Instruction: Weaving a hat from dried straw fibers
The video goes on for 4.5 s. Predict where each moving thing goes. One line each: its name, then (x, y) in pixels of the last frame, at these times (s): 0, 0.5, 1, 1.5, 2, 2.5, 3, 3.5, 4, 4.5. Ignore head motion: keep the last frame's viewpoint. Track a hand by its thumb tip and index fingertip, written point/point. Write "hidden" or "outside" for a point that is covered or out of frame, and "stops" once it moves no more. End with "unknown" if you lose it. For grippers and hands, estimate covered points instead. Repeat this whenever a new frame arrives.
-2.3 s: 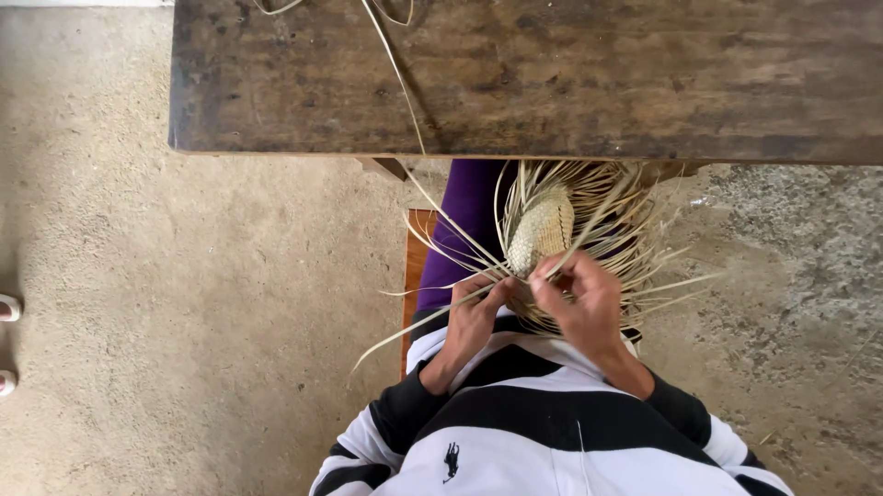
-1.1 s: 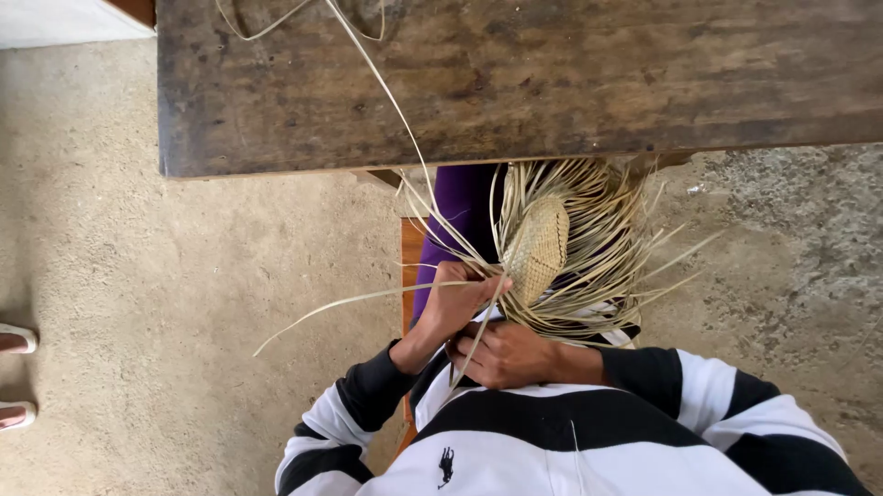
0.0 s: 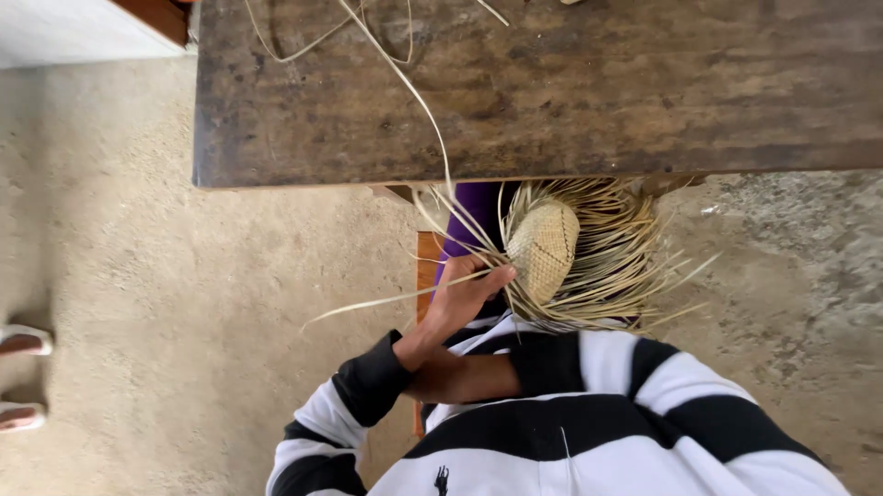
partly woven straw hat: (544, 252) (524, 262) (520, 269) (502, 268) (488, 286) (507, 272) (513, 271) stops
left hand: (512, 272)/(505, 283) (490, 292)/(492, 291) (487, 301)/(497, 297) (487, 301)/(491, 301) (492, 306)/(496, 304) (490, 302)/(493, 301) (492, 302)/(496, 297) (485, 309)/(491, 302) (489, 305)/(477, 306) (499, 305)/(502, 302)
right hand: (412, 384)/(416, 391) (514, 327)/(509, 332) (520, 331)/(518, 327) (493, 311)/(483, 308) (440, 174)/(427, 164) (482, 310)/(493, 296) (479, 309)/(484, 299) (472, 310)/(486, 303) (486, 333)/(487, 330) (495, 322)/(500, 319)

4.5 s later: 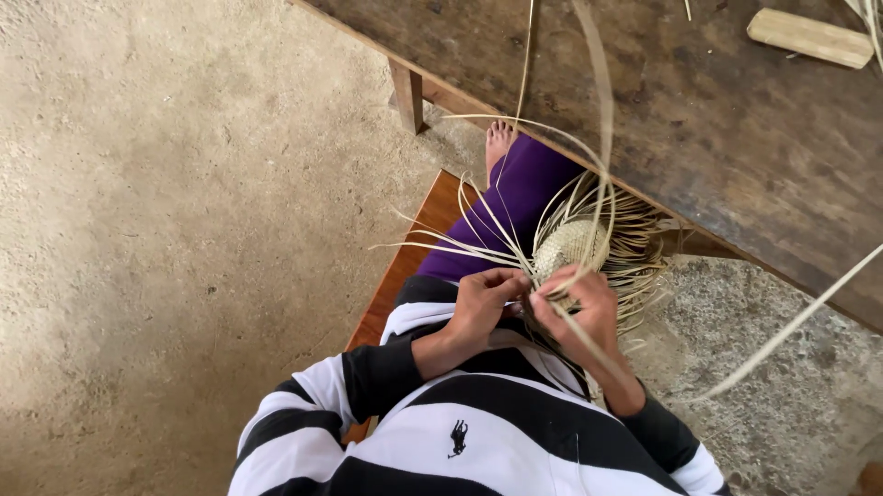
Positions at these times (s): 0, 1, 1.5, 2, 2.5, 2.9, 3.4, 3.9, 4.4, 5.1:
right hand: (535, 296)/(538, 296) (521, 311)/(526, 307) (535, 289)/(531, 290) (520, 263)/(527, 265) (525, 263)/(524, 264) (539, 301)/(529, 300) (506, 198)/(514, 203) (532, 250)/(534, 254) (532, 251)/(539, 261) (538, 265)/(551, 270)

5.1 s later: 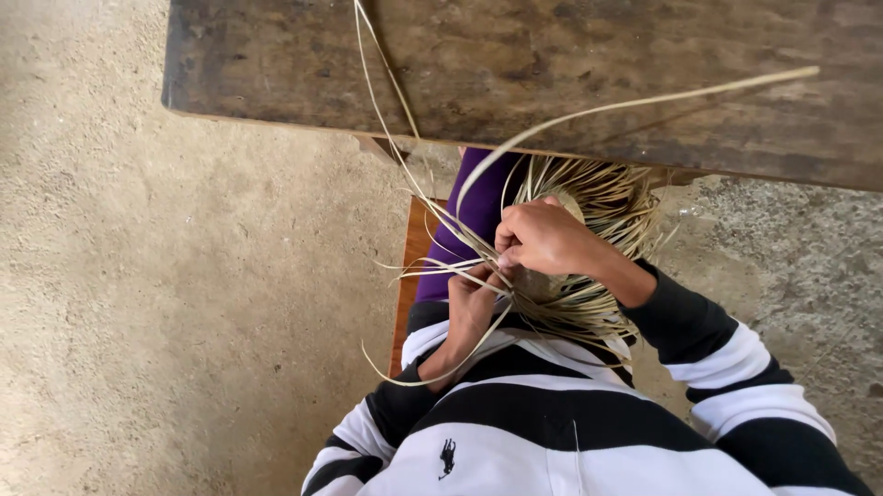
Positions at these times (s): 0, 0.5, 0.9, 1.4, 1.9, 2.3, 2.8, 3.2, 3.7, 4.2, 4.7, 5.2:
partly woven straw hat: (546, 248) (549, 246) (551, 234) (554, 241) (557, 247) (544, 242) (528, 233) (539, 228) (558, 239) (538, 233) (531, 234) (526, 234)
left hand: (512, 265)/(514, 272) (518, 271)/(517, 275) (512, 261)/(520, 276) (536, 278)/(532, 275) (528, 274)/(515, 291) (533, 266)/(533, 274) (506, 263)/(496, 271) (511, 263)/(512, 268) (524, 253)/(523, 274) (493, 275)/(481, 258) (494, 267)/(495, 269) (498, 274)/(503, 272)
right hand: (498, 263)/(512, 263) (476, 242)/(489, 243) (514, 303)/(519, 302) (506, 317)/(522, 328) (641, 343)/(695, 308) (528, 321)/(551, 330) (511, 319)/(525, 309) (499, 270)/(506, 266) (347, 419)/(360, 418) (513, 306)/(519, 302) (507, 301)/(512, 307) (502, 284)/(491, 267)

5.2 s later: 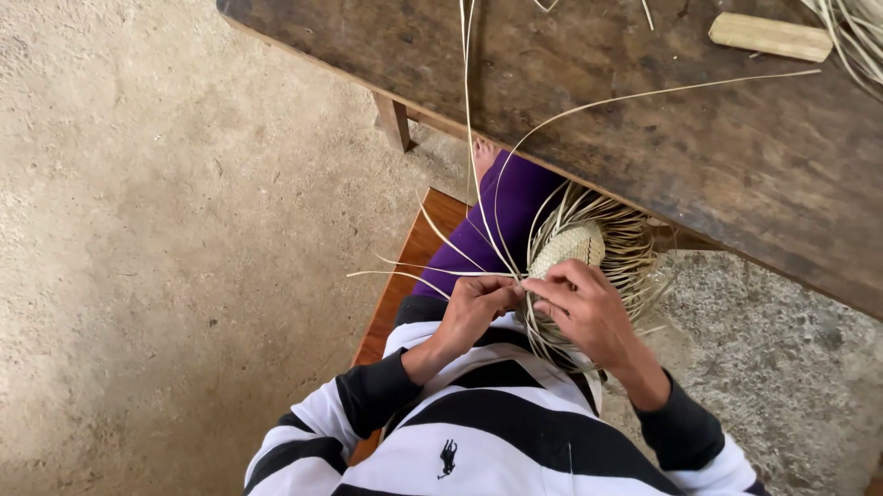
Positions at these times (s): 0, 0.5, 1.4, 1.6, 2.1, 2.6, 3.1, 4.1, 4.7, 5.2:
right hand: (532, 301)/(526, 282) (615, 153)/(617, 140) (524, 312)/(525, 313) (525, 312)/(525, 311) (530, 313)/(535, 317) (528, 286)/(533, 290) (525, 314)/(542, 319) (510, 268)/(517, 265) (524, 298)/(527, 303) (547, 295)/(538, 306)

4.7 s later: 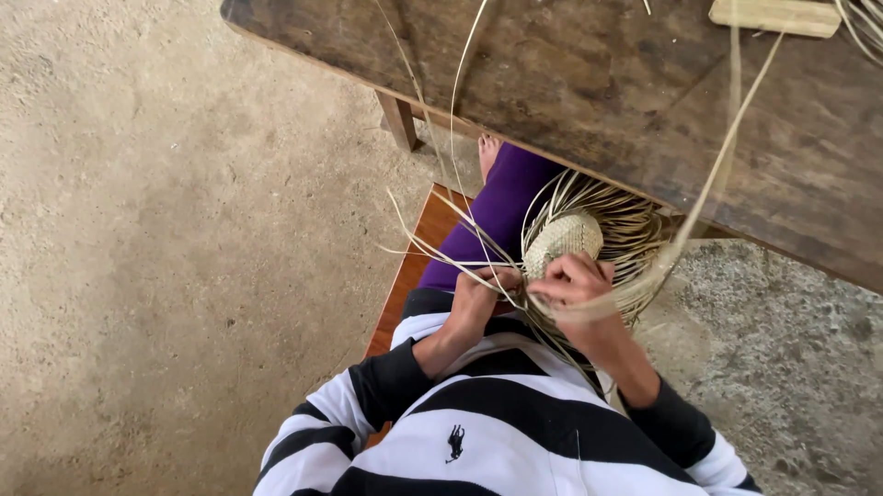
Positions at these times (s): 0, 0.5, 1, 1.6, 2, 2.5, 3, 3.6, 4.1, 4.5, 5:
partly woven straw hat: (563, 248) (571, 251) (568, 245) (569, 261) (571, 263) (566, 254) (564, 257) (581, 258) (586, 267) (582, 264) (578, 264)
left hand: (517, 271)/(521, 273) (538, 280)/(538, 278) (529, 273)/(523, 270) (538, 275)/(527, 294) (541, 275)/(527, 295) (537, 277)/(531, 271) (537, 279)/(533, 270) (541, 273)/(544, 284) (545, 283)/(541, 284) (547, 275)/(539, 276) (544, 274)/(537, 278)
right hand: (525, 287)/(528, 291) (547, 282)/(538, 293) (517, 259)/(530, 263) (597, 370)/(590, 367) (722, 470)/(734, 476) (538, 250)/(527, 250) (525, 282)/(522, 270) (560, 302)/(540, 295) (480, 350)/(478, 342) (458, 333)/(458, 335) (432, 337)/(435, 344)

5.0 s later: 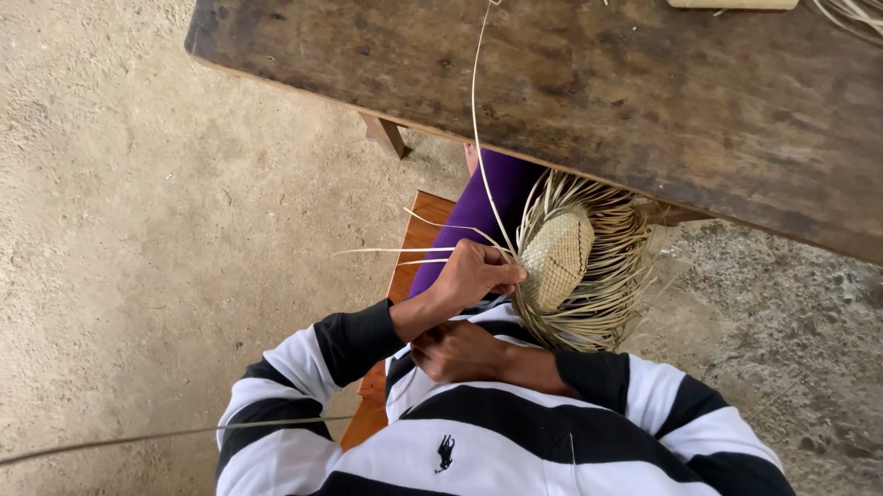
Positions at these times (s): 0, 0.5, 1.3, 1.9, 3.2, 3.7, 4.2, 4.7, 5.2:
left hand: (521, 272)/(515, 277) (513, 274)/(515, 277) (507, 275)/(512, 270) (520, 274)/(525, 277) (513, 270)/(516, 274) (512, 257)/(511, 263) (517, 265)/(505, 277) (401, 135)/(413, 143) (457, 285)/(473, 303)
right hand: (418, 344)/(422, 351) (537, 287)/(530, 276) (497, 265)/(500, 260) (521, 302)/(518, 298) (528, 292)/(516, 293) (548, 348)/(565, 344) (593, 337)/(609, 327) (519, 333)/(542, 353) (520, 333)/(542, 352)

